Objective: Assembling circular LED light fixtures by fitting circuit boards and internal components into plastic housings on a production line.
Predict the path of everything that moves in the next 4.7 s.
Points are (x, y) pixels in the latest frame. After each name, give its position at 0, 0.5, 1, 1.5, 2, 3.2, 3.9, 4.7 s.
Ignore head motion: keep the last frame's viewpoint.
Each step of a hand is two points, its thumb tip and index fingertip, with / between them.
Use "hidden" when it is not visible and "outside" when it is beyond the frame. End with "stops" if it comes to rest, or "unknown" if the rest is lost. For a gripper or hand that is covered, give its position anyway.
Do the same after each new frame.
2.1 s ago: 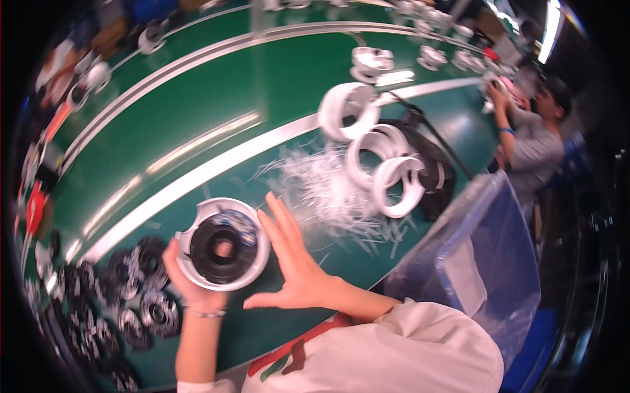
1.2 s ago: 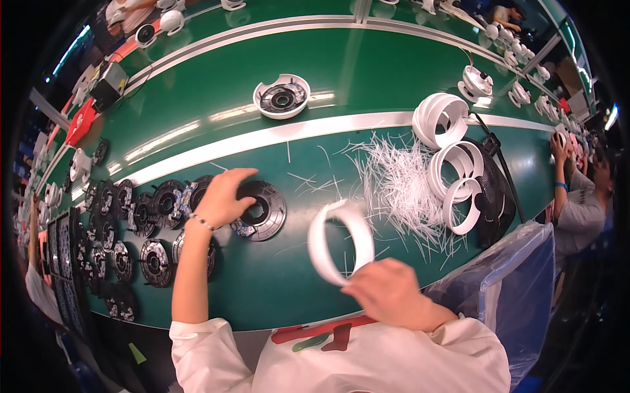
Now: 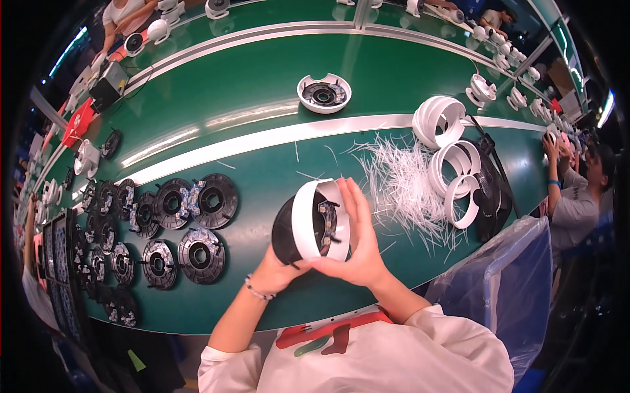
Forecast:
white plastic housing ring: (321, 222) (321, 228) (296, 237) (288, 241) (302, 161) (418, 88) stops
black disc with circuit board: (303, 229) (283, 225) (294, 237) (291, 241) (297, 165) (417, 89) stops
white plastic housing ring: (463, 201) (463, 201) (463, 201) (463, 201) (463, 201) (320, 247) (338, 209) (305, 239)
black disc with circuit board: (213, 201) (213, 201) (213, 201) (213, 201) (213, 201) (229, 195) (270, 209) (302, 237)
left hand: (313, 264)/(311, 220) (274, 227)/(294, 204) (252, 215)/(292, 205) (235, 219)/(289, 207) (263, 150)/(288, 142) (225, 194)/(213, 173) (284, 226)/(272, 199) (257, 215)/(296, 196)
right hand: (312, 262)/(351, 181) (317, 263)/(348, 187) (290, 280)/(323, 189) (295, 282)/(296, 191) (312, 235)/(362, 168) (333, 288)/(324, 249) (343, 246)/(367, 172) (302, 287)/(335, 186)

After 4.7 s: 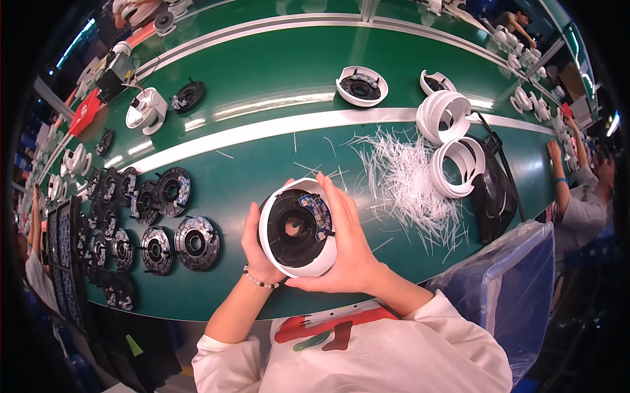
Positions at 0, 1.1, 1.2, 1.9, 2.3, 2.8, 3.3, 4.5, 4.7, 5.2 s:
white plastic housing ring: (298, 229) (333, 208) (340, 206) (380, 183) (337, 75) (432, 68) stops
black disc with circuit board: (296, 227) (332, 207) (340, 204) (379, 184) (336, 75) (432, 68) stops
white plastic housing ring: (454, 169) (454, 169) (454, 169) (454, 169) (458, 164) (474, 160) (345, 188) (339, 193) (356, 211) (345, 212)
black disc with circuit board: (188, 96) (188, 96) (188, 96) (188, 96) (188, 96) (263, 69) (290, 60) (321, 188) (364, 217) (356, 214)
left hand: (253, 203)/(293, 186) (291, 213)/(310, 163) (297, 209)/(317, 160) (309, 170)/(333, 155) (278, 80)/(296, 80) (254, 68)/(253, 57) (263, 69)/(256, 60) (297, 232)/(284, 184) (254, 207)/(297, 178) (269, 177)/(317, 164)
right hand: (293, 277)/(328, 177) (302, 260)/(352, 169) (304, 259)/(359, 167) (321, 242)/(374, 160) (446, 162)/(456, 165) (463, 166)/(465, 170) (354, 238)/(361, 228) (301, 241)/(353, 158) (298, 253)/(354, 162) (316, 260)/(363, 161)

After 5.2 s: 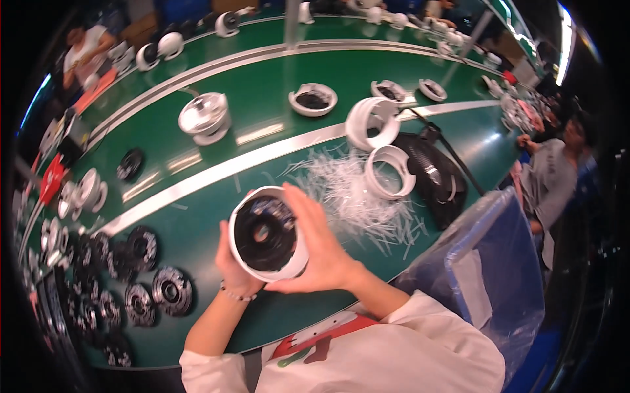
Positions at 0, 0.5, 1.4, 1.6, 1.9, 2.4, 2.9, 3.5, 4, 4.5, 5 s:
white plastic housing ring: (268, 234) (253, 245) (242, 156) (211, 133) (195, 133) stops
black disc with circuit board: (264, 233) (250, 245) (244, 159) (210, 134) (195, 134) stops
white plastic housing ring: (390, 173) (390, 173) (390, 173) (384, 167) (387, 176) (269, 259) (264, 273) (267, 227) (234, 264) (228, 270) (224, 273)
black disc with circuit board: (131, 164) (131, 164) (131, 164) (131, 164) (131, 164) (156, 146) (141, 242) (155, 285) (198, 297) (219, 272) (205, 289)
left hand: (221, 219)/(257, 200) (207, 222)/(265, 207) (197, 159)/(220, 151) (187, 134)/(206, 131) (191, 120)/(185, 120) (171, 140)/(161, 135) (174, 228)/(163, 214) (210, 249)/(194, 232) (204, 241)/(235, 228) (195, 248)/(231, 231) (199, 243)/(229, 229)
right hand: (275, 279)/(289, 189) (274, 284)/(278, 191) (324, 207)/(349, 164) (369, 183)/(383, 168) (391, 185)/(394, 184) (297, 287)/(291, 282) (277, 306)/(260, 248) (273, 250)/(282, 182) (247, 294)/(245, 210) (247, 304)/(231, 224) (247, 304)/(215, 226)

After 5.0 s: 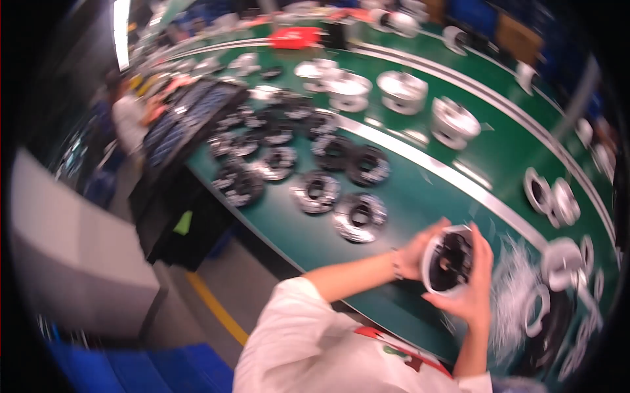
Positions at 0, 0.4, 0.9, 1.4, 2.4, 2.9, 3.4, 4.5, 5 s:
white plastic housing ring: (450, 260) (449, 247) (415, 214) (439, 233) stops
black disc with circuit board: (451, 260) (447, 246) (413, 216) (437, 234) stops
white plastic housing ring: (537, 310) (537, 310) (537, 310) (530, 293) (385, 309) (382, 306) (420, 281) (409, 270) (405, 274)
black disc with circuit board: (359, 217) (359, 217) (359, 217) (359, 217) (364, 221) (370, 236) (372, 233) (412, 270) (410, 273)
left hand: (442, 220)/(466, 236) (439, 222)/(460, 221) (388, 192)/(406, 196) (374, 190)/(380, 169) (361, 213)/(360, 184) (368, 216)/(366, 189) (358, 236)/(349, 220) (384, 241)/(416, 242) (371, 241)/(423, 245)
right hand: (425, 292)/(475, 228) (423, 275)/(479, 236) (473, 317)/(506, 301) (523, 295)/(536, 298) (394, 348)/(407, 331) (376, 338)/(394, 284) (400, 314)/(464, 254) (396, 306)/(461, 246) (398, 310)/(453, 246)

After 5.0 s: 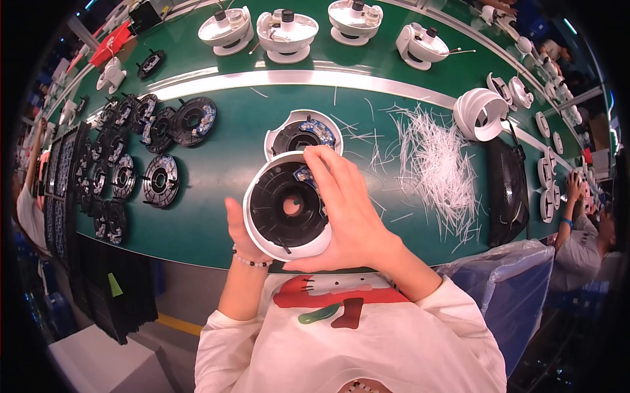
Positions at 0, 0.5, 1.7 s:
white plastic housing ring: (289, 206) (246, 175) (241, 162)
black disc with circuit board: (290, 204) (250, 177) (242, 164)
black disc with circuit board: (194, 121) (194, 121) (198, 107)
white plastic housing ring: (486, 116) (486, 116) (362, 223)
left hand: (218, 195)/(284, 166) (198, 177)/(225, 150) (194, 104)/(187, 85)
right hand: (296, 255)/(313, 151) (318, 199)/(366, 120) (371, 267)/(363, 250)

